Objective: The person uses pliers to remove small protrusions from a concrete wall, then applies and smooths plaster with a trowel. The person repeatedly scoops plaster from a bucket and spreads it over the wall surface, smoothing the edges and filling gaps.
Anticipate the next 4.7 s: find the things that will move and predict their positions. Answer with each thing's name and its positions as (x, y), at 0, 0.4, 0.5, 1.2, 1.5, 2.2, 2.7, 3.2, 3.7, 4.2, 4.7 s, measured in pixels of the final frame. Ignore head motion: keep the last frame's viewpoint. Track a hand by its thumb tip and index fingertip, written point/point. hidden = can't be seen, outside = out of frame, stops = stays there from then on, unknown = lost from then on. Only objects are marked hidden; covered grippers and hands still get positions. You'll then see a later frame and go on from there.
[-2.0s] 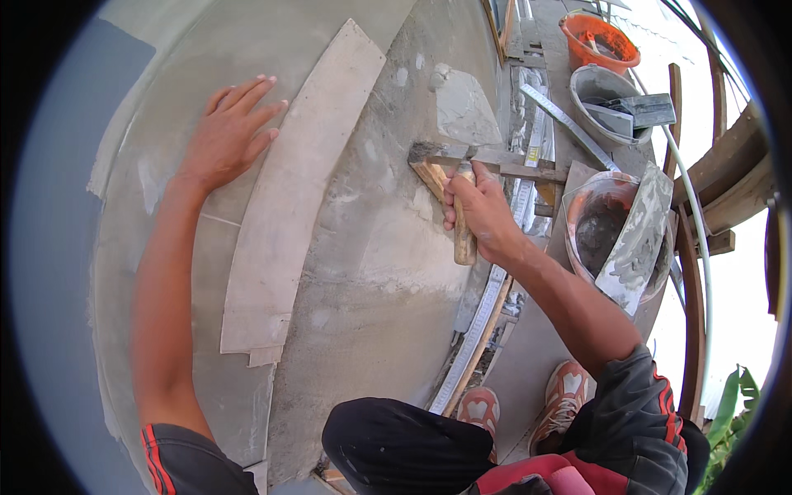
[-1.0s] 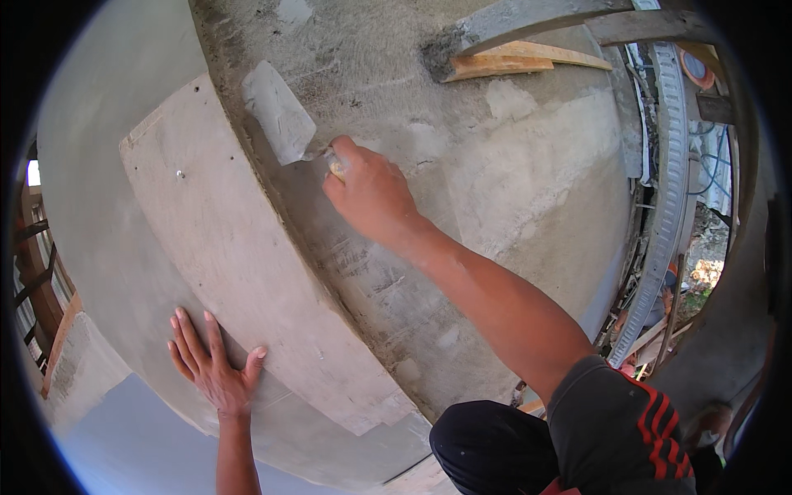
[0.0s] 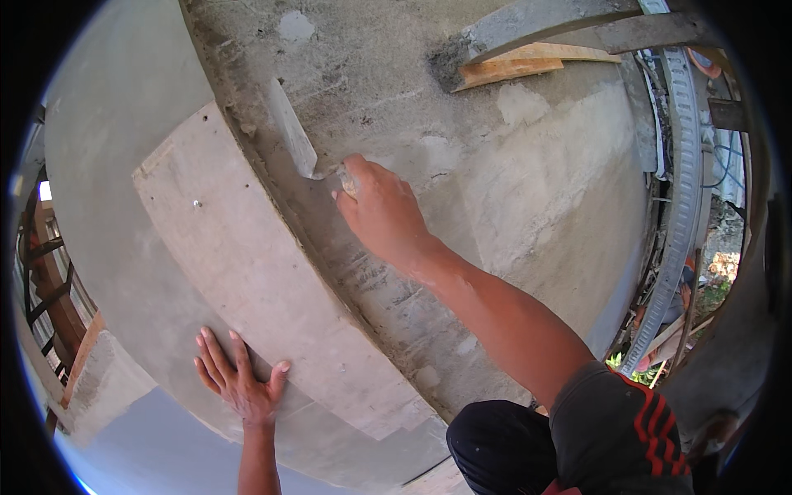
metal trowel with wooden handle: (301, 146) (259, 148) (253, 148) (256, 138) (247, 141) (250, 143) (285, 154) (250, 137) (311, 247) (301, 157) (247, 117)
right hand: (340, 200)/(350, 184) (302, 184)/(310, 169) (298, 178)/(306, 165) (295, 174)/(307, 155) (291, 176)/(302, 158) (293, 172)/(304, 154) (324, 193)/(340, 173) (290, 164)/(305, 142) (354, 276)/(361, 250) (343, 200)/(356, 169) (284, 149)/(294, 118)

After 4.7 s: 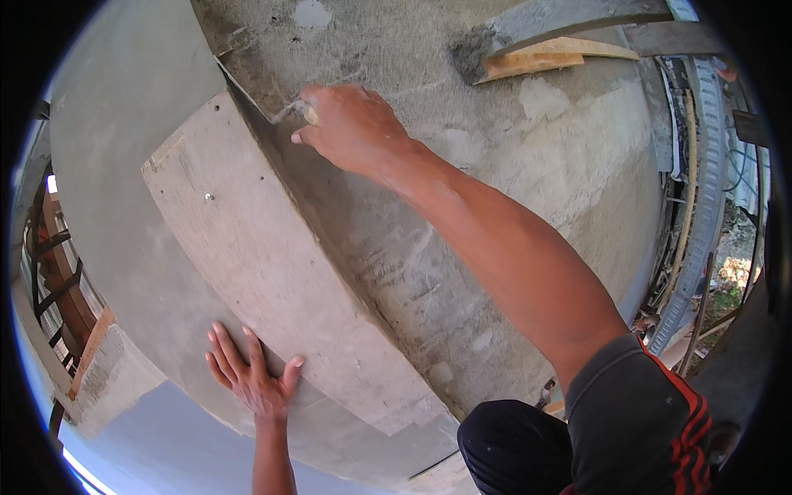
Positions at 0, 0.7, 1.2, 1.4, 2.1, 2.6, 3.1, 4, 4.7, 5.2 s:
metal trowel with wooden handle: (260, 108) (333, 252) (435, 308) (471, 286) hidden hidden hidden outside (449, 226) (378, 198)
left hand: (301, 357)/(243, 326) (297, 355)/(238, 324) (305, 354)/(243, 319) (304, 349)/(243, 314) (461, 466)/(413, 459) unknown
right hand: (299, 140)/(310, 108) (376, 278)/(382, 247) (461, 330)/(470, 308) (472, 330)/(487, 308) unknown

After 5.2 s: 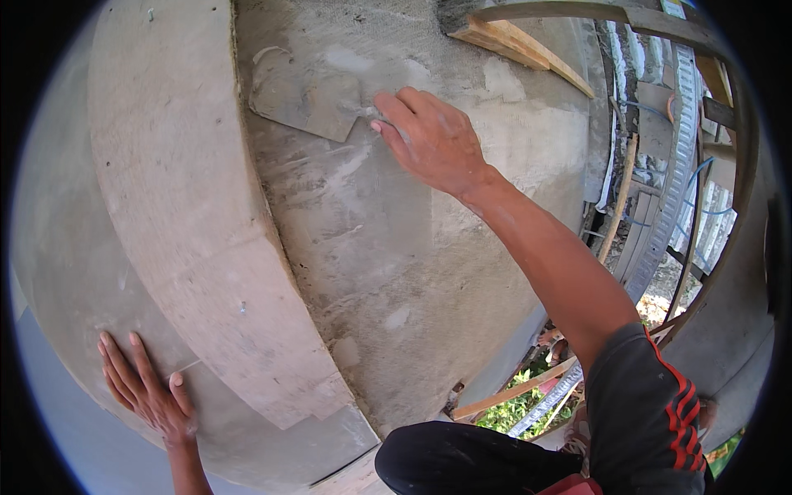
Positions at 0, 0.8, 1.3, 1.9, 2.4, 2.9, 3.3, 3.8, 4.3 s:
metal trowel with wooden handle: (317, 104) (344, 54) (285, 40) (283, 31) (374, 112) (347, 32) (330, 23) (302, 21) (321, 95)
right hand: (381, 132)/(385, 113) (379, 84)/(398, 83) (305, 73)/(327, 83) (312, 59)/(333, 70) (396, 157)/(412, 161) (370, 69)/(389, 77) (347, 55)/(368, 65) (326, 54)/(346, 60) (351, 138)/(364, 139)

